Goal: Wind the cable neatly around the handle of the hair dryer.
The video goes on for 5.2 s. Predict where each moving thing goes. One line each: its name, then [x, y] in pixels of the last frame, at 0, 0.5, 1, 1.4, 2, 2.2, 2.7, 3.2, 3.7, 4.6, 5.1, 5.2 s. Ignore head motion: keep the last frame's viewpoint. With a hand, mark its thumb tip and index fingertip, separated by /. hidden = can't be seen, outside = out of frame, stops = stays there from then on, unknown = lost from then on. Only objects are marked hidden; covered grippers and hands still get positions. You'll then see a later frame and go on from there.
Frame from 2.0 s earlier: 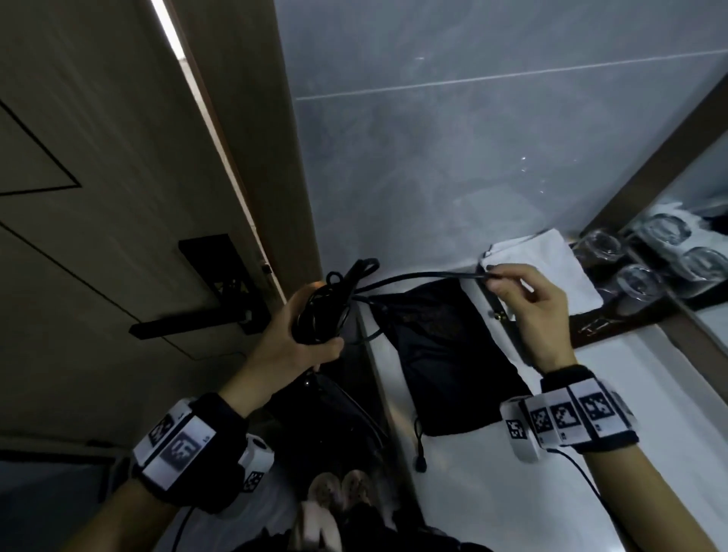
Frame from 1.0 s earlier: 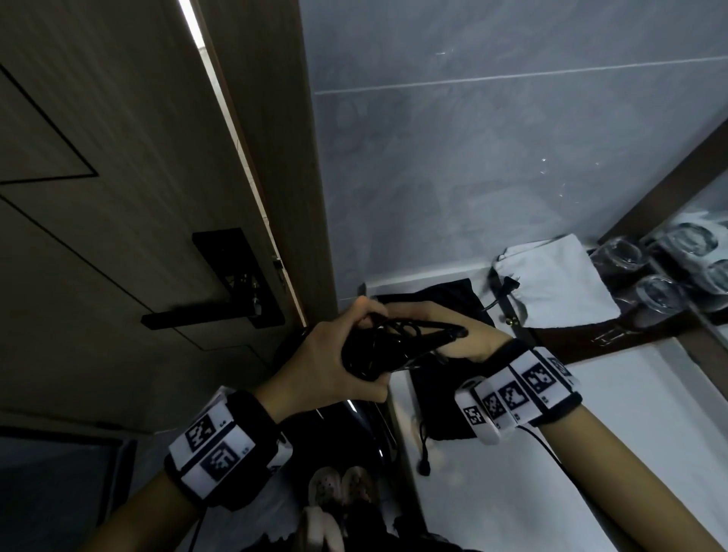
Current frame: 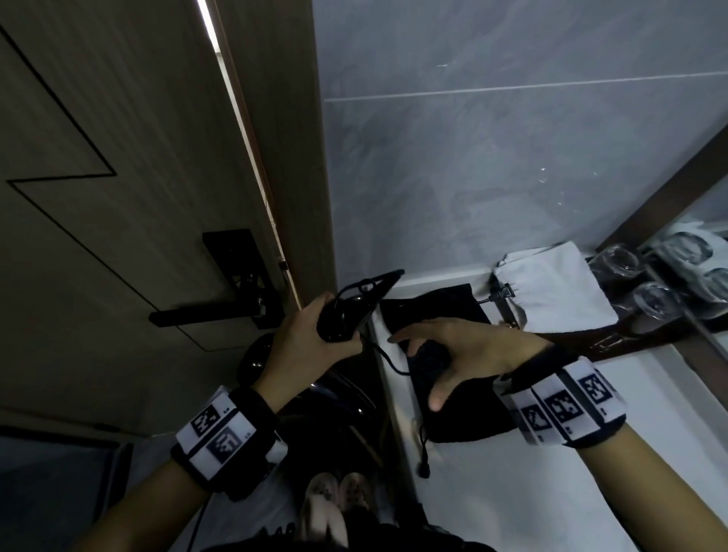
black hair dryer with cord: [330, 359] [334, 368] [333, 368] [339, 356] [359, 369] [351, 364] [334, 364] [330, 365] [326, 358] [339, 368] [331, 373] [330, 385]
left hand: [364, 338]/[355, 319] [373, 370]/[368, 339] [383, 367]/[375, 342] [368, 336]/[355, 314] [402, 347]/[396, 339] [378, 336]/[373, 332] [359, 334]/[349, 335] [356, 331]/[349, 336] [345, 327]/[346, 327] [373, 359]/[367, 348] [369, 381]/[363, 356] [367, 399]/[359, 373]
right hand: [428, 404]/[390, 346] [399, 304]/[400, 322] [360, 328]/[376, 338] [365, 342]/[364, 365] [394, 346]/[385, 370] [414, 342]/[401, 348] [469, 323]/[474, 317] [470, 324]/[489, 319] [480, 276]/[476, 275] [392, 297]/[408, 276] [396, 294]/[387, 290] [431, 248]/[427, 260]

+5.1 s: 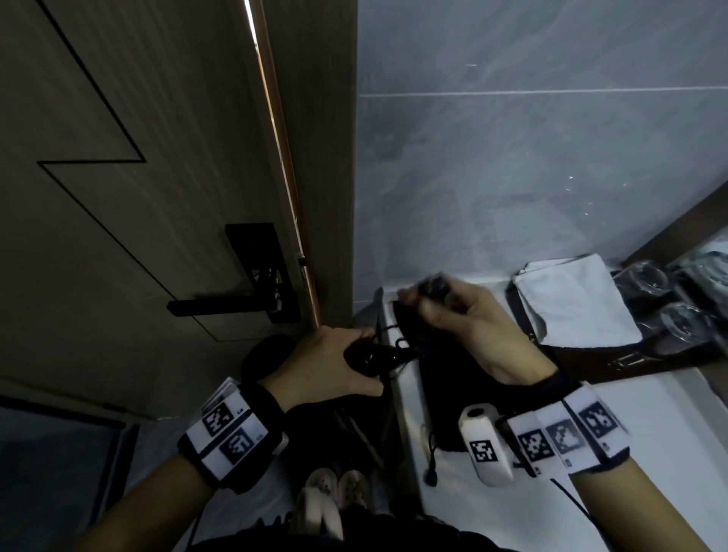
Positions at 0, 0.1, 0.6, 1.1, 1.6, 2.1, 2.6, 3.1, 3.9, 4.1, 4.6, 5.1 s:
black hair dryer with cord: [347, 376] [346, 388] [330, 383] [331, 377] [344, 375] [345, 379] [345, 384] [345, 381] [344, 362] [351, 361] [370, 361] [372, 353]
left hand: [384, 386]/[380, 360] [382, 405]/[375, 377] [362, 394]/[362, 373] [367, 376]/[380, 347] [381, 372]/[400, 337] [387, 381]/[399, 354] [387, 390]/[395, 363] [387, 385]/[397, 355] [388, 337]/[370, 331] [392, 324]/[380, 315] [405, 350]/[400, 331] [413, 343]/[411, 312]
right hand: [420, 300]/[410, 295] [458, 254]/[453, 267] [475, 293]/[479, 289] [459, 329]/[475, 328] [423, 314]/[403, 309] [447, 277]/[450, 289] [459, 308]/[422, 235] [417, 299]/[423, 320] [386, 322]/[399, 354] [402, 343]/[405, 363] [410, 342]/[413, 349] [424, 332]/[422, 336]

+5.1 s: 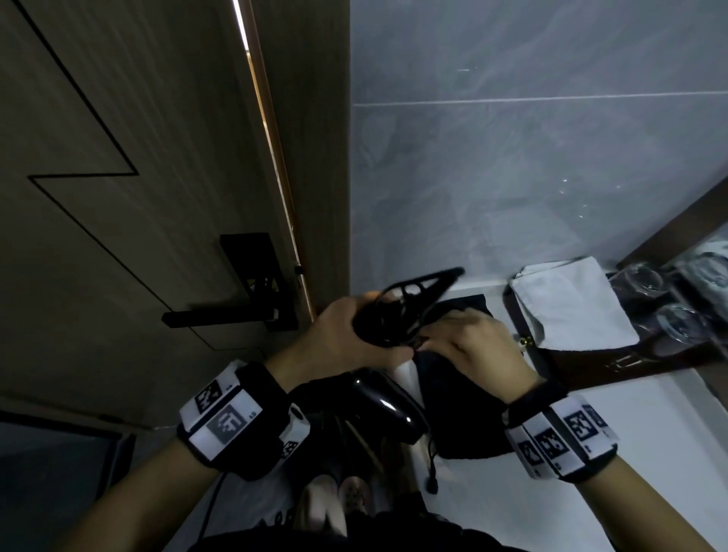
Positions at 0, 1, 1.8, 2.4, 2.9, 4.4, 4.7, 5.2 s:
black hair dryer with cord: [370, 362] [369, 361] [374, 363] [366, 403] [365, 377] [366, 401] [364, 383] [388, 367]
left hand: [411, 352]/[408, 321] [402, 331]/[386, 317] [406, 341]/[398, 332] [414, 425]/[403, 397] [410, 363]/[394, 331] [426, 409]/[410, 387] [414, 364]/[392, 363] [424, 340]/[419, 333]
right hand: [422, 340]/[420, 343] [394, 355]/[391, 373] [425, 371]/[419, 386] [435, 343]/[445, 355] [402, 363]/[402, 376] [416, 336]/[414, 334] [419, 360]/[411, 359] [432, 334]/[433, 332]

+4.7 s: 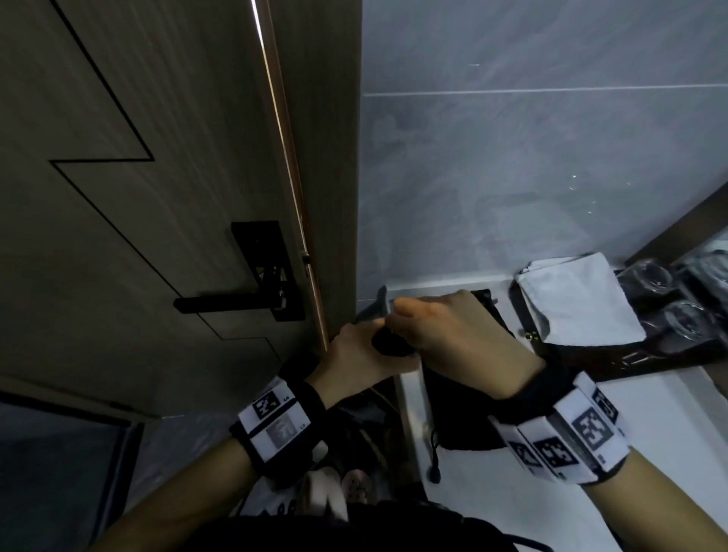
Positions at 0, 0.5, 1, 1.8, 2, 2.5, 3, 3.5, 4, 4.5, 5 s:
black hair dryer with cord: [370, 370] [393, 354] [455, 348] [448, 352] [447, 354] [457, 355] [458, 367] [460, 366] [445, 379] [432, 328] [401, 310]
left hand: [419, 353]/[397, 351] [430, 329]/[424, 323] [481, 337]/[472, 317] [449, 298]/[457, 297] [444, 297]/[459, 300] [459, 316]/[462, 318] [466, 330]/[473, 335] [458, 334]/[471, 334] [443, 334]/[455, 340] [354, 372]/[367, 316] [364, 309]/[345, 279]
right hand: [425, 348]/[416, 346] [437, 322]/[438, 321] [503, 327]/[482, 322] [467, 331]/[495, 304] [469, 340]/[482, 305] [479, 357]/[480, 321] [493, 359]/[480, 313] [490, 333]/[494, 308] [441, 413]/[445, 333] [496, 316]/[478, 316] [571, 343]/[476, 321]

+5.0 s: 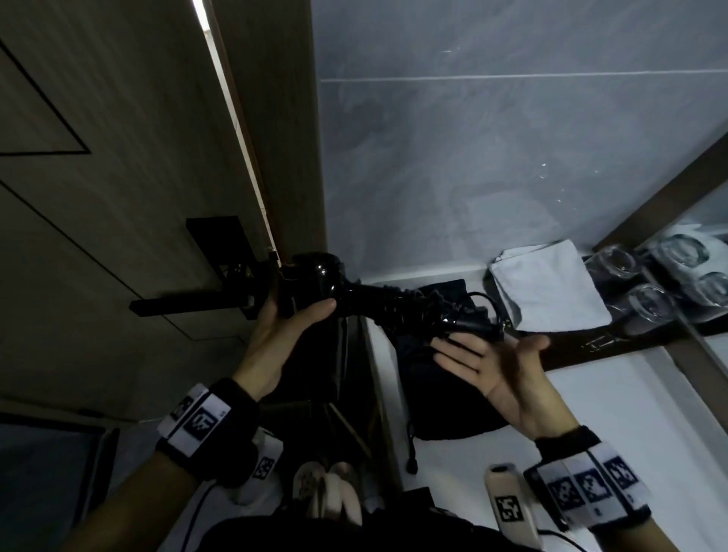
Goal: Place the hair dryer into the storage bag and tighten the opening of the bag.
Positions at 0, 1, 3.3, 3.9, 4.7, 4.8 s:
black hair dryer with cord: [370, 305] [412, 358] [449, 411] [441, 415] [422, 376] [419, 363]
black drawstring storage bag: [444, 362] [444, 362] [458, 359] [423, 343] [409, 330] [411, 325]
left hand: [331, 305]/[313, 274] [417, 315]/[372, 319] [455, 436]/[455, 436] [419, 433]/[387, 364] [370, 373]/[371, 360] [371, 347]/[370, 360]
right hand: [534, 332]/[446, 313] [438, 363]/[440, 391] [462, 417]/[451, 406] [451, 431]/[448, 397] [437, 382]/[456, 349] [444, 368]/[466, 350]

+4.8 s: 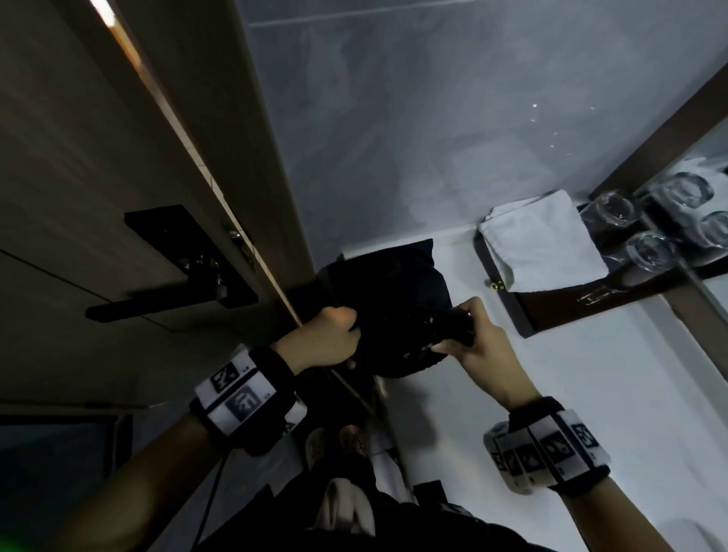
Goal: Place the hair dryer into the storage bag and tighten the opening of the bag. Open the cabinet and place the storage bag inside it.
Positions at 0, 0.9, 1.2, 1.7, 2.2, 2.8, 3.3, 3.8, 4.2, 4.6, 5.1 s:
black drawstring storage bag: [392, 305] [409, 257] [411, 305] [414, 323] [411, 323] [416, 323] [419, 316] [422, 290] stops
left hand: [357, 327]/[356, 341] [356, 247]/[364, 241] [359, 333]/[348, 324] [326, 321]/[323, 334] [354, 294]/[352, 315] [358, 335]/[351, 330] [330, 335]/[331, 334] [322, 336]/[318, 339] [324, 340]/[329, 332] [324, 363]/[326, 363] [389, 448]/[390, 438]
right hand: [434, 341]/[456, 321] [501, 255]/[492, 241] [491, 331]/[482, 326] [467, 382]/[489, 378] [441, 350]/[444, 362] [414, 400]/[424, 400] [439, 366]/[458, 369] [479, 352]/[484, 361] [471, 367]/[478, 336] [387, 439]/[392, 385] [397, 449]/[393, 389]

